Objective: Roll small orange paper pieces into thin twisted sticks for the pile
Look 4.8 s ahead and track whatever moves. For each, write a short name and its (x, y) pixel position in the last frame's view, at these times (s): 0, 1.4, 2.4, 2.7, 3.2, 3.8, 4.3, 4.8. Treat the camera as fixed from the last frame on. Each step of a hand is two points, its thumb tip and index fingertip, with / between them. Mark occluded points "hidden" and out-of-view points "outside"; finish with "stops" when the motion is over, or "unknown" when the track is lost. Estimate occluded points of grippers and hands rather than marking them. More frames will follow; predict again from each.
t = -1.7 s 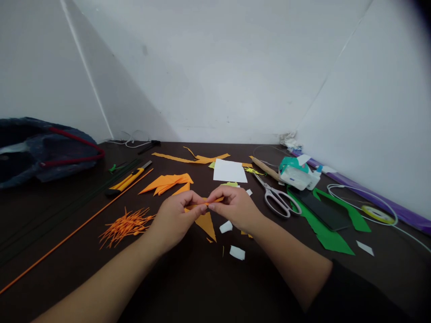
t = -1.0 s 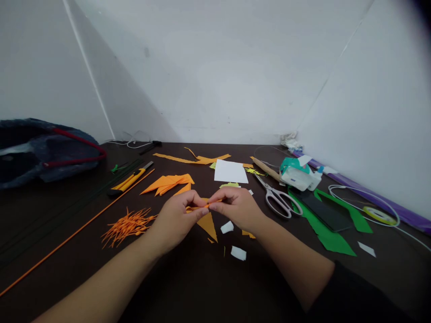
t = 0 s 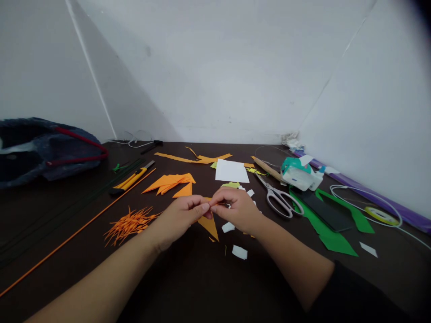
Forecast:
left hand: (210, 207)/(211, 216) (213, 204)/(214, 213) (211, 200)/(215, 210) (212, 205)/(212, 215) (211, 207)/(203, 210) (211, 202)/(207, 207) (215, 206)/(211, 211) (215, 203)/(220, 215)
right hand: (214, 208)/(210, 209) (216, 206)/(213, 204) (216, 204)/(211, 204) (216, 204)/(211, 204) (214, 204)/(210, 204) (225, 186)/(214, 184) (214, 197)/(213, 199) (215, 196)/(214, 201)

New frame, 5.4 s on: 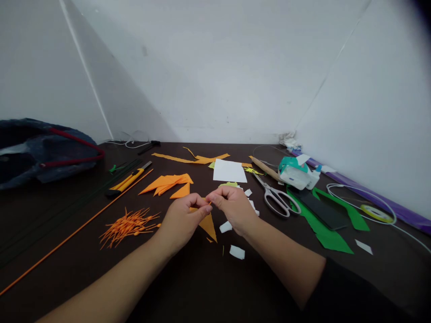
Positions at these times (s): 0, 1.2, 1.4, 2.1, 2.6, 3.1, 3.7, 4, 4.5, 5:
left hand: (210, 206)/(207, 213) (215, 205)/(216, 219) (212, 203)/(213, 216) (214, 210)/(210, 222) (215, 209)/(213, 222) (214, 206)/(214, 220) (213, 207)/(215, 219) (216, 212)/(213, 224) (213, 213)/(207, 221) (211, 210)/(202, 216)
right hand: (210, 197)/(209, 200) (208, 195)/(218, 201) (212, 190)/(209, 196) (208, 197)/(221, 205) (210, 194)/(220, 202) (212, 192)/(220, 200) (213, 191)/(222, 198) (212, 192)/(225, 202) (212, 192)/(225, 202) (210, 194)/(221, 205)

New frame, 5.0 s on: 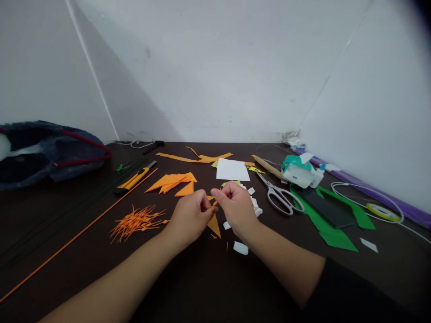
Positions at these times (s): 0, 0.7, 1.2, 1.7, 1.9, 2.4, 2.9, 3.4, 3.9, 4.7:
left hand: (215, 207)/(206, 212) (217, 203)/(216, 213) (216, 205)/(213, 214) (217, 209)/(210, 216) (214, 209)/(206, 216) (218, 208)/(214, 202) (211, 202)/(208, 209) (210, 204)/(207, 212) (210, 204)/(204, 213) (204, 203)/(204, 210)
right hand: (214, 192)/(225, 201) (215, 190)/(223, 198) (217, 192)/(218, 197) (216, 189)/(230, 199) (216, 189)/(229, 199) (217, 188)/(230, 199) (221, 194)/(215, 182) (218, 197)/(220, 202) (216, 197)/(220, 203) (215, 200)/(221, 207)

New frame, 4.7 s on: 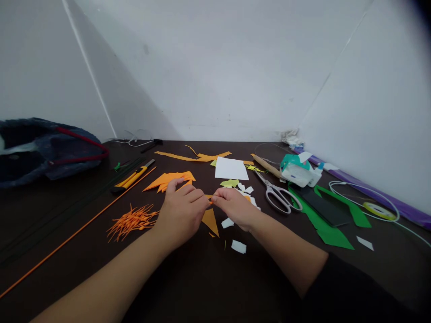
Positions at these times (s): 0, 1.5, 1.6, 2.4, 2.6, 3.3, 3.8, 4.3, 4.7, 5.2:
rolled orange paper stick: (210, 200) (208, 201) (208, 201) (203, 205) (203, 205) (153, 213) hidden hidden hidden hidden
orange paper triangle: (210, 220) (210, 220) (210, 220) (210, 220) (210, 220) (210, 220) (210, 220) (210, 220) (212, 206) (205, 203)
left hand: (202, 202)/(203, 209) (201, 199)/(196, 210) (202, 199)/(196, 210) (203, 200)/(199, 207) (203, 199)/(198, 207) (154, 207)/(143, 212) (155, 189)/(150, 198) (194, 206)/(201, 210) (202, 208)/(203, 207) (207, 208)/(200, 210)
right hand: (213, 199)/(219, 206) (214, 191)/(220, 208) (214, 191)/(221, 208) (218, 193)/(218, 197) (218, 191)/(219, 197) (213, 207)/(213, 207) (213, 213)/(215, 216) (211, 213)/(212, 209) (215, 203)/(216, 204) (215, 199)/(216, 189)

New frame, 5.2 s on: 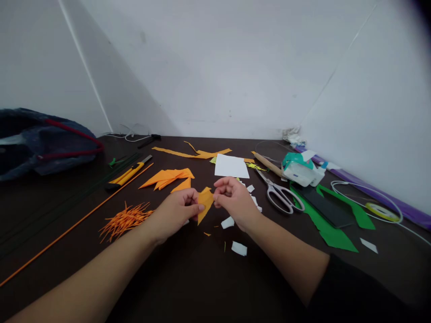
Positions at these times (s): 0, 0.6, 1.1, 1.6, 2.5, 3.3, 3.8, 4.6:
orange paper triangle: (204, 203) (200, 204) (182, 191) (192, 198) (196, 202) (206, 215) (208, 217) (201, 212)
small orange paper scrap: hidden hidden (249, 224) (248, 213) (250, 221) (223, 193) (220, 195) (215, 199)
left hand: (206, 208)/(199, 210) (207, 204)/(200, 207) (191, 186)/(188, 186) (200, 195)/(196, 199) (204, 200)/(197, 206) (211, 212)/(213, 206) (216, 214)/(218, 206) (205, 204)/(212, 195)
right hand: (215, 198)/(216, 188) (212, 201)/(211, 189) (236, 215)/(232, 214) (254, 212)/(245, 212) (257, 213)/(246, 220) (222, 198)/(221, 195) (218, 201)/(212, 202) (220, 196)/(212, 198)

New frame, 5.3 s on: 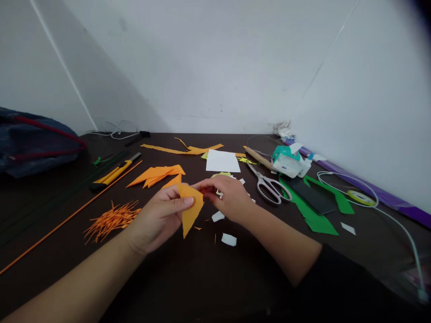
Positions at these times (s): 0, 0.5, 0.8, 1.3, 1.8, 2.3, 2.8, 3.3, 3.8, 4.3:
orange paper triangle: (191, 206) (193, 209) (196, 215) (188, 206) (179, 199) (168, 188) (190, 223) stops
left hand: (197, 200)/(205, 187) (199, 202)/(206, 191) (203, 211)/(211, 192) (195, 197)/(202, 189) (188, 196)/(184, 198) (178, 190)/(174, 194) (196, 210)/(194, 207) (192, 189)/(199, 189) (194, 188)/(193, 194) (190, 187)/(188, 189)
right hand: (208, 193)/(199, 191) (215, 186)/(217, 189) (212, 192)/(211, 193) (234, 189)/(233, 191) (252, 204)/(244, 206) (219, 177)/(218, 180) (219, 180)/(217, 180) (194, 190)/(191, 188) (225, 179)/(221, 178) (233, 195)/(230, 194)

